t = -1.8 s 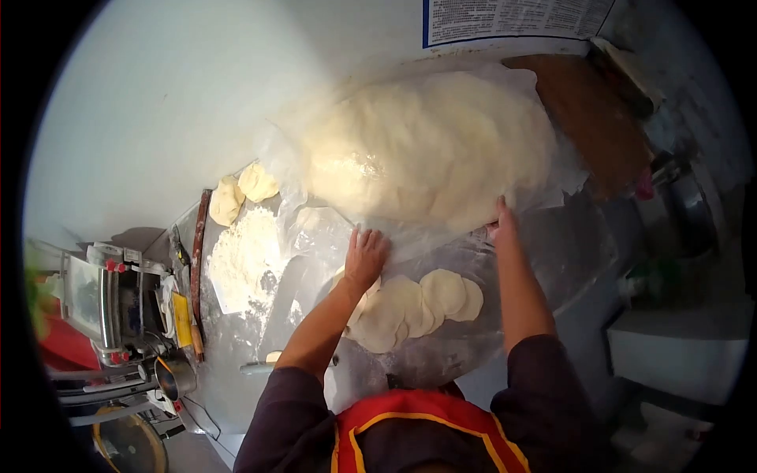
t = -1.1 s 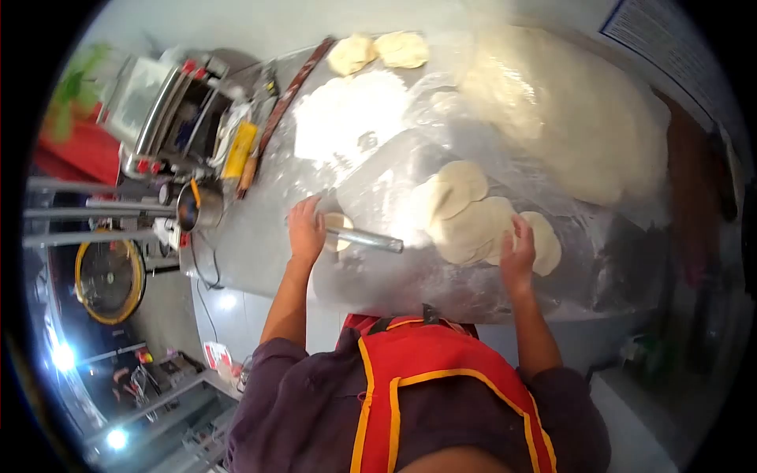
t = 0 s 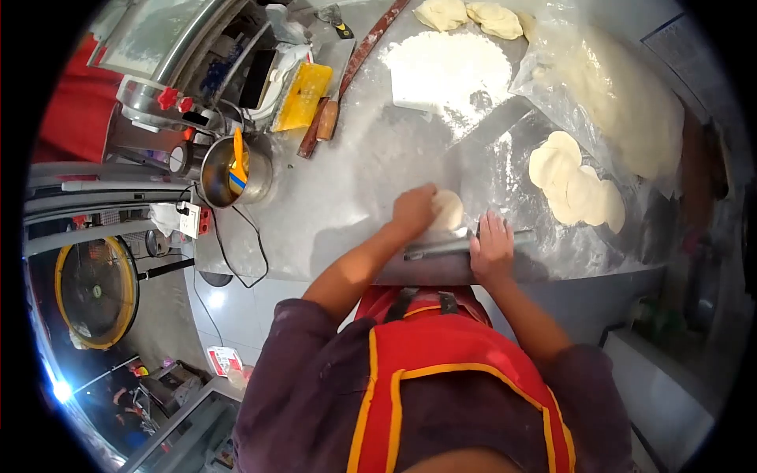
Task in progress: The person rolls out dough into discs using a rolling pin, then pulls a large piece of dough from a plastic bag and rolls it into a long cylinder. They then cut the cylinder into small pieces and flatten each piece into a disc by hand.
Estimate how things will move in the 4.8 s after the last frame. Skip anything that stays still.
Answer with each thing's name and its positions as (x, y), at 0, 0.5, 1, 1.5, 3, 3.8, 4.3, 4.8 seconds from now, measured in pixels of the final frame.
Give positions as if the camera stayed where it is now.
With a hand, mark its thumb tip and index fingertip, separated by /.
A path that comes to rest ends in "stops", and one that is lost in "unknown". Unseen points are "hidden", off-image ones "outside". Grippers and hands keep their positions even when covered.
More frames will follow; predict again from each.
metal rolling pin: (464, 246) (457, 246) (454, 242) (450, 232) (469, 246) (488, 234) (478, 242) (475, 243)
small dough disc: (445, 210) (438, 209) (434, 216) (432, 213) (523, 196) hidden hidden hidden
left hand: (437, 203)/(430, 194) (431, 197)/(429, 195) (427, 201)/(425, 198) (419, 201)/(417, 201) (524, 184)/(521, 179) (537, 87)/(541, 80) (459, 193)/(470, 177) (491, 184)/(492, 150)
right hand: (474, 236)/(485, 213) (463, 223)/(474, 199) (454, 217)/(466, 194) (448, 212)/(460, 188) (451, 262)/(453, 238) (461, 250)/(464, 228) (459, 252)/(464, 231) (457, 258)/(464, 234)

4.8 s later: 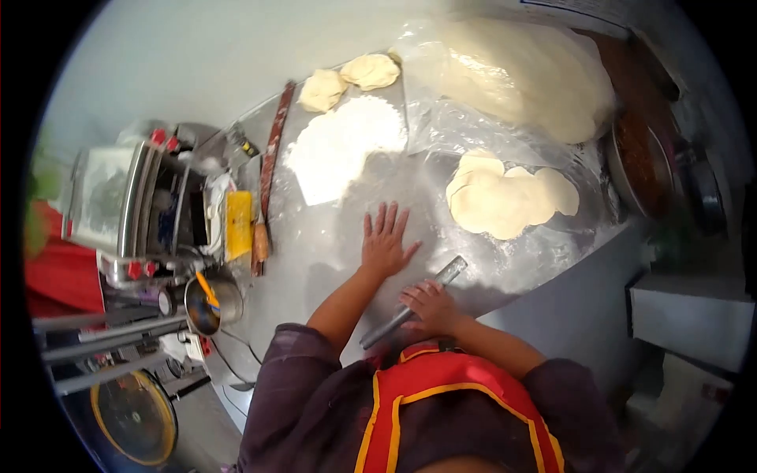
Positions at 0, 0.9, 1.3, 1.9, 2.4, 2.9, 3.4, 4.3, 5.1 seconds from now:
metal rolling pin: (414, 303) (349, 246) (353, 280) (362, 290) (402, 307) (419, 300) (390, 279) (368, 273) (358, 287)
small dough piece: (377, 256) (359, 252) (367, 272) (373, 264) (387, 181) (396, 242) (390, 267) (377, 279) (367, 284)
left hand: (414, 241)/(402, 210) (336, 222)/(313, 201) (361, 283)/(341, 257) (360, 259)/(360, 257) (389, 187)/(387, 188) (405, 269)/(409, 246) (381, 258)/(380, 248) (365, 262)/(364, 260) (358, 271)/(356, 268)
right hand: (407, 319)/(405, 296) (373, 203)/(374, 176) (387, 246)/(383, 222) (400, 291)/(395, 268) (439, 301)/(430, 290) (433, 297)/(431, 276) (391, 256)/(396, 232) (368, 243)/(375, 221) (364, 253)/(366, 231)

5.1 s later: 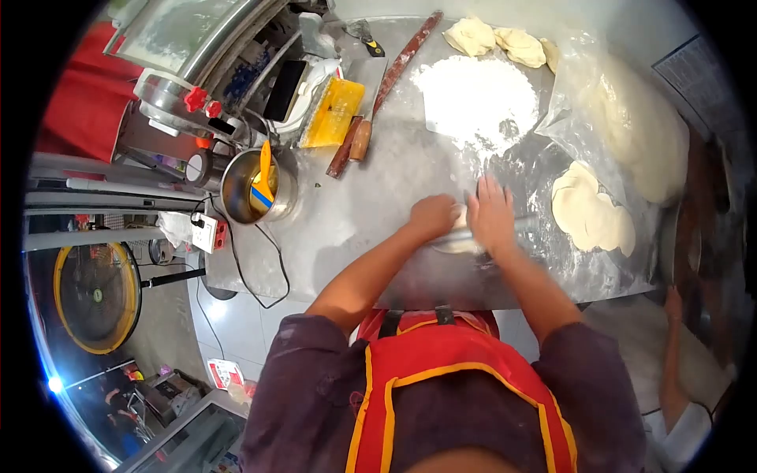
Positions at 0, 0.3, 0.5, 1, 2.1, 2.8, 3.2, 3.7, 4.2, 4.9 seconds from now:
metal rolling pin: (473, 232) (471, 264) (469, 230) (470, 220) (463, 233) (478, 268) (438, 200) (362, 177) stops
small dough piece: (455, 234) (440, 235) (447, 241) (451, 220) hidden hidden hidden hidden hidden hidden
pile of flat dough wrappers: (590, 212) (590, 212) (590, 212) (590, 212) (590, 212) (590, 212) (590, 212) (594, 214) (598, 218) (635, 230)
left hand: (457, 216)/(452, 213) (437, 212)/(432, 211) (451, 219)/(444, 217) (449, 220)/(443, 216) (441, 226)/(429, 220) (508, 219)/(504, 203) (416, 239)/(402, 227) (508, 222)/(513, 181) (578, 232)/(594, 192) (615, 229)/(632, 200)
right hand: (473, 202)/(484, 182) (472, 254)/(483, 229) (466, 203)/(475, 182) (459, 198)/(469, 178) (448, 205)/(458, 180) (480, 275)/(476, 261) (480, 238)/(480, 212) (586, 245)/(615, 228) (599, 243)/(615, 213) (627, 247)/(643, 231)

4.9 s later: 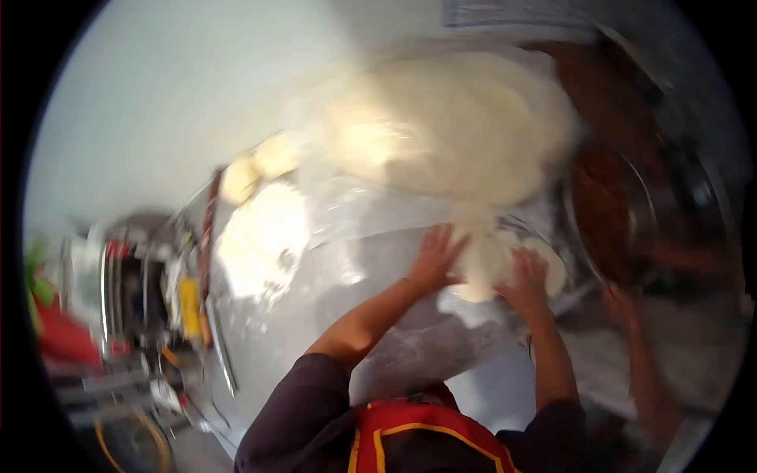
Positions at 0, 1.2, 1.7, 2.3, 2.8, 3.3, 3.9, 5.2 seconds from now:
large lump of dough: (276, 155) (278, 156) (258, 220) (290, 371) (276, 376) (292, 367) (311, 363) (309, 321)
left hand: (460, 281)/(463, 236) (248, 325)/(229, 319) (249, 326)/(229, 321) (282, 370)/(266, 352) (264, 385)/(254, 376) (268, 363)/(280, 356) (308, 369)/(300, 357) (293, 298)/(290, 296)
right hand: (496, 286)/(512, 253) (265, 163)/(270, 137) (250, 231)/(249, 206) (291, 295)/(294, 269) (325, 353)/(313, 337) (275, 351)/(282, 339) (306, 368)/(300, 353) (295, 295)/(300, 293)

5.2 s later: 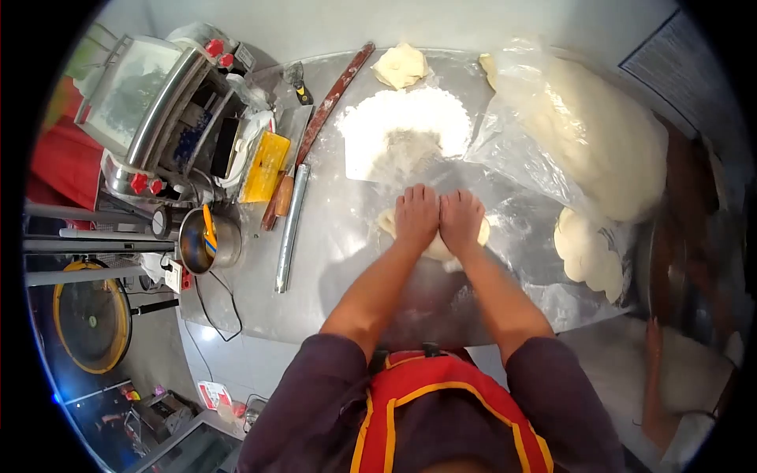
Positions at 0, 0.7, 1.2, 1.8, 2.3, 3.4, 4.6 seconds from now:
large lump of dough: (435, 236) (433, 225) (433, 263) (440, 259) (535, 327) (546, 316) (418, 291)
left hand: (435, 206)/(430, 203) (438, 208)/(432, 198) (436, 264)/(434, 247) (424, 265)/(436, 236) (513, 324)/(536, 303) (530, 324)/(554, 310) (437, 222)/(421, 193)
right hand: (446, 204)/(448, 204) (442, 207)/(444, 205) (437, 268)/(442, 252) (458, 271)/(454, 248) (534, 346)/(552, 325) (535, 333)/(560, 315) (413, 321)/(417, 291)

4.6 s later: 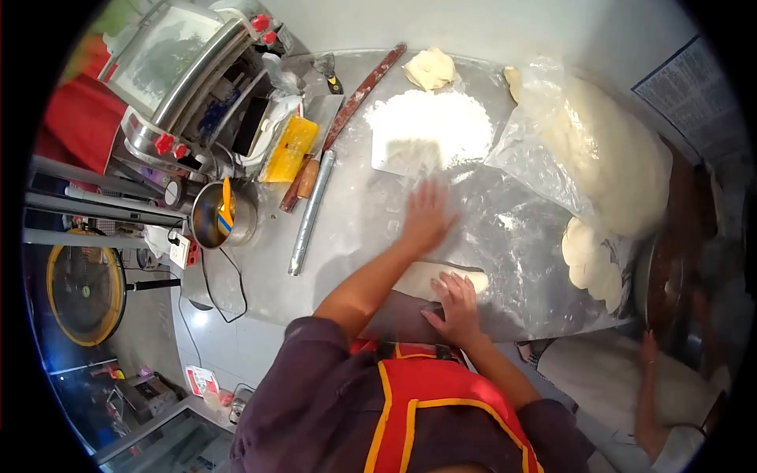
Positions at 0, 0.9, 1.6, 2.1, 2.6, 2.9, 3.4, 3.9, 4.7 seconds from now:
large lump of dough: (435, 281) (432, 242) (429, 251) (421, 283) (429, 243) (416, 279) (427, 242) (419, 271) (418, 278)
left hand: (457, 218)/(443, 190) (432, 208)/(427, 188) (428, 230)/(421, 208) (421, 284)/(421, 266) (429, 215)/(427, 196) (414, 285)/(418, 263) (427, 211)/(422, 196) (423, 272)/(424, 245) (403, 281)/(405, 257)
right hand: (427, 312)/(435, 281) (440, 216)/(449, 194) (434, 230)/(441, 210) (425, 287)/(427, 267) (436, 220)/(446, 197) (417, 289)/(422, 267) (435, 210)/(450, 191) (421, 272)/(429, 250) (401, 282)/(413, 257)

